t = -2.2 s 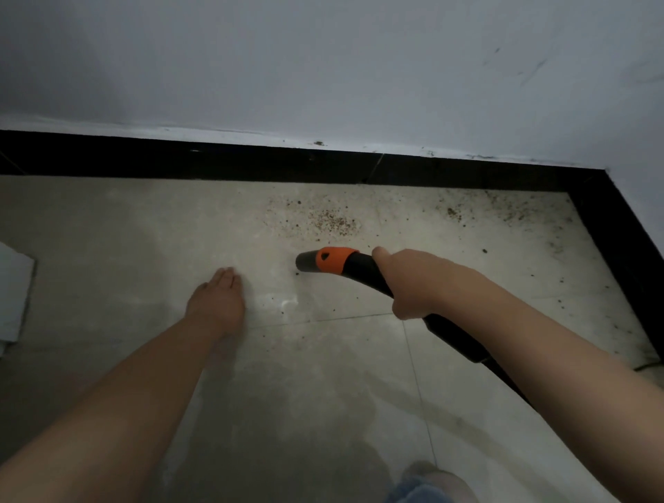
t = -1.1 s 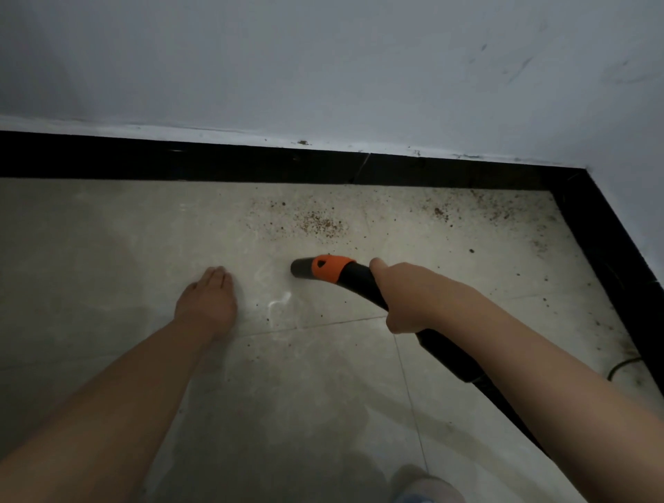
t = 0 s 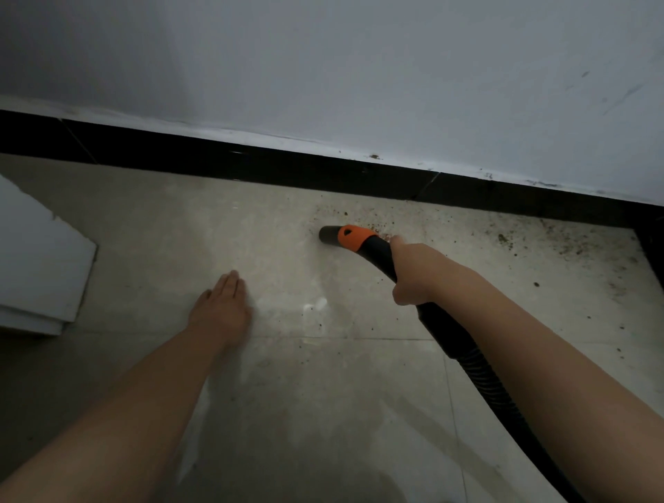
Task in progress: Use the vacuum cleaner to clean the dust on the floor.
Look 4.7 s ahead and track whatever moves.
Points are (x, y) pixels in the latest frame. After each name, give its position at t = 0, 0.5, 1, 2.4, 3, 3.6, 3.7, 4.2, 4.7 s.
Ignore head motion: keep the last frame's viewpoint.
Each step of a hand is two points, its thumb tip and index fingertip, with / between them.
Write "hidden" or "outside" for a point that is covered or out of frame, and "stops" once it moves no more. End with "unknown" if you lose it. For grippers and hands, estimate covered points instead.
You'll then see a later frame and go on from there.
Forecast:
black vacuum hose with orange-collared nozzle: (436, 322) (426, 315) (408, 275) (357, 268) (345, 283) (491, 339) (490, 347) (458, 347) (504, 357)
left hand: (246, 298)/(239, 271) (248, 301)/(240, 273) (238, 305)/(235, 276) (225, 292)/(225, 259) (211, 310)/(210, 281) (302, 304)/(301, 274) (303, 304)/(303, 276) (306, 304)/(299, 276) (305, 290)/(302, 264)
right hand: (398, 290)/(387, 248) (390, 287)/(376, 249) (381, 251)/(377, 217) (319, 244)/(315, 206) (311, 255)/(304, 215) (453, 297)/(448, 262) (455, 306)/(447, 271) (429, 303)/(422, 265) (464, 311)/(449, 275)

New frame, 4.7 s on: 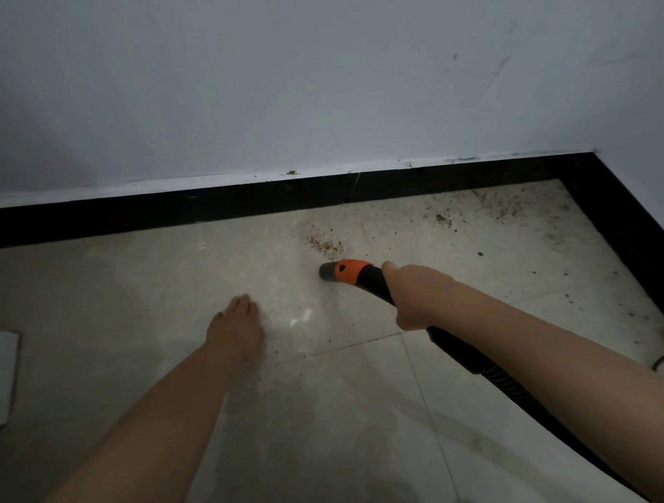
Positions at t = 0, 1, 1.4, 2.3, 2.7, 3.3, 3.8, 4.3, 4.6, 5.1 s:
black vacuum hose with orange-collared nozzle: (446, 342) (400, 308) (429, 314) (479, 323) (455, 343) (419, 298) (377, 294) (378, 333) (386, 320) (349, 293)
left hand: (256, 320)/(251, 294) (261, 310)/(260, 283) (261, 316)/(258, 284) (256, 308)/(256, 281) (252, 315)/(252, 286) (231, 309)/(238, 287) (212, 321)/(212, 296) (205, 329)/(203, 301) (215, 328)/(212, 304) (209, 329)/(201, 303)
right hand: (401, 306)/(383, 274) (361, 280)/(350, 248) (391, 285)/(382, 254) (436, 298)/(422, 266) (413, 314)/(399, 281) (383, 280)/(373, 246) (341, 277)/(330, 243) (337, 305)/(320, 270) (346, 295)/(331, 258) (315, 265)/(313, 231)

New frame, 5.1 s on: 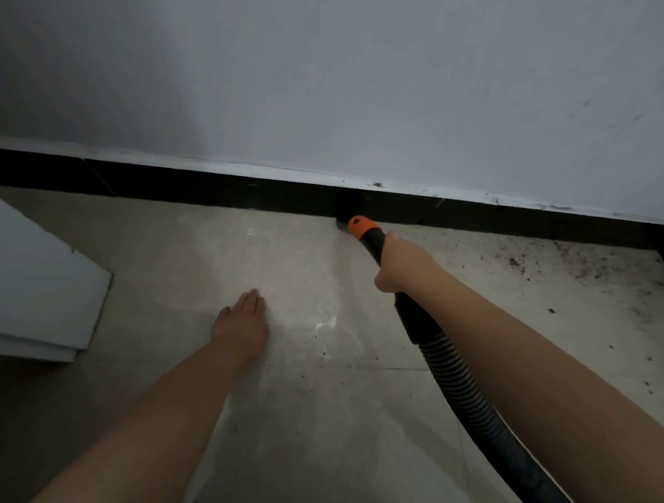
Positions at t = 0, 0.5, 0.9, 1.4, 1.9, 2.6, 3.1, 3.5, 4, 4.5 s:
black vacuum hose with orange-collared nozzle: (411, 313) (383, 331) (391, 339) (371, 335) (364, 333) (518, 379) (492, 378) (527, 368) (533, 350) (505, 337)
left hand: (264, 314)/(260, 288) (233, 301)/(230, 277) (235, 317)/(231, 294) (220, 314)/(217, 290) (208, 327)/(211, 315) (281, 304)/(285, 291) (329, 302)/(328, 292) (324, 297)/(317, 282) (364, 276)/(364, 250) (352, 257)/(347, 235)
right hand: (383, 277)/(385, 244) (348, 295)/(344, 255) (357, 302)/(357, 260) (329, 304)/(321, 261) (324, 307)/(317, 261) (471, 344)/(461, 304) (462, 336)/(450, 297) (492, 325)/(477, 288) (500, 306)/(495, 272) (471, 294)/(466, 263)

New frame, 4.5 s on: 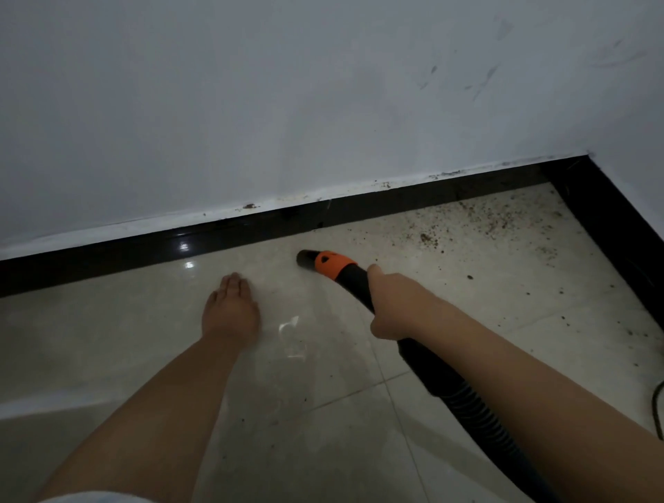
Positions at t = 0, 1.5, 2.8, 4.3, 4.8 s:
black vacuum hose with orange-collared nozzle: (417, 358) (452, 329) outside (497, 344) (532, 337)
left hand: (251, 295)/(241, 269) (211, 313)/(206, 284) (336, 321)/(338, 292) (340, 301)/(331, 274) (357, 281)/(352, 257)
right hand: (375, 317)/(366, 279) (421, 298)/(427, 261) (540, 450)/(511, 396) (477, 305)/(475, 272) (500, 299)/(498, 270)

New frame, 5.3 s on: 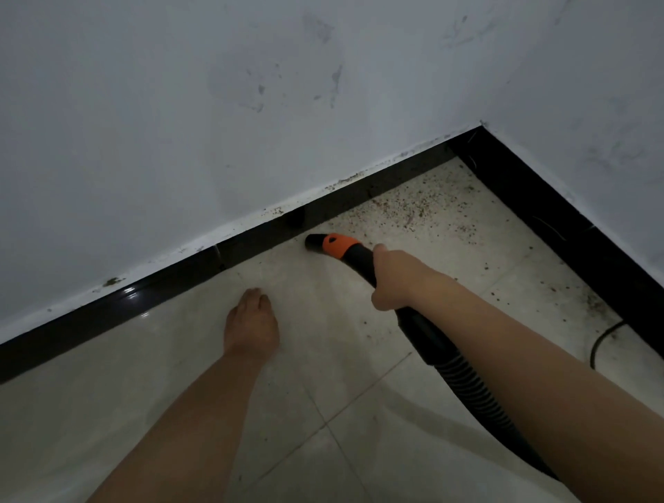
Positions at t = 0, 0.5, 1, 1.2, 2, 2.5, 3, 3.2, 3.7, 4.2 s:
black vacuum hose with orange-collared nozzle: (416, 328) (416, 316) (351, 379) (408, 340) (403, 346) (338, 411) (347, 396) (394, 357) (440, 331) (462, 287)
left hand: (265, 308)/(261, 279) (218, 323)/(214, 295) (194, 334)/(188, 312) (198, 337)/(193, 313) (197, 338)/(192, 318) (193, 346)/(182, 318) (183, 347)/(170, 320) (185, 341)/(176, 315) (266, 317)/(261, 281) (281, 301)/(273, 268)
right hand: (376, 294)/(373, 259) (382, 284)/(385, 250) (308, 338)/(304, 300) (373, 298)/(376, 266) (367, 306)/(367, 272) (296, 356)/(295, 311) (304, 352)/(298, 317) (359, 319)/(359, 287) (406, 289)/(406, 260) (433, 254)/(435, 228)

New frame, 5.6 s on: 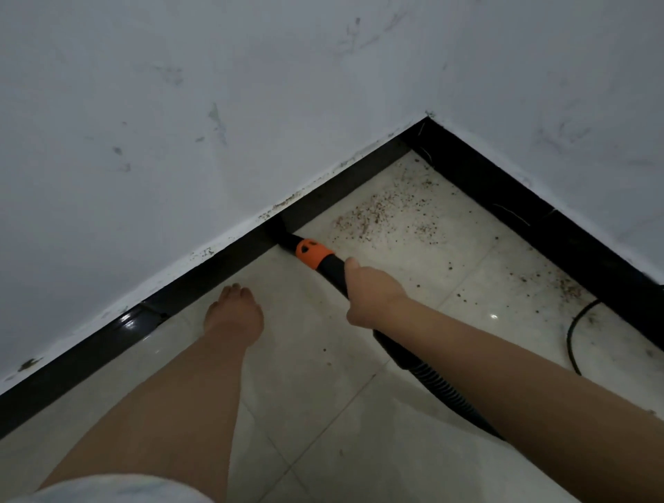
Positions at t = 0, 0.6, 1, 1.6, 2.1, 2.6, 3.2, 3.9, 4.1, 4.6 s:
black vacuum hose with orange-collared nozzle: (390, 345) (424, 304) (405, 358) (403, 329) (422, 316) (460, 273) (461, 338) (457, 284) (437, 277) (388, 328)
left hand: (252, 300)/(239, 282) (264, 310)/(251, 283) (233, 319)/(220, 296) (210, 328)/(207, 315) (257, 323)/(250, 289) (273, 315)/(264, 284) (280, 306)/(269, 275) (281, 319)/(268, 289) (274, 319)/(262, 289) (253, 320)/(239, 290)
right hand: (351, 305)/(347, 271) (387, 267)/(389, 235) (355, 318)/(344, 287) (357, 298)/(352, 264) (386, 282)/(381, 248) (435, 244)/(438, 218) (414, 295)/(403, 267) (426, 263)/(421, 231) (407, 255)/(406, 224) (344, 297)/(339, 262)

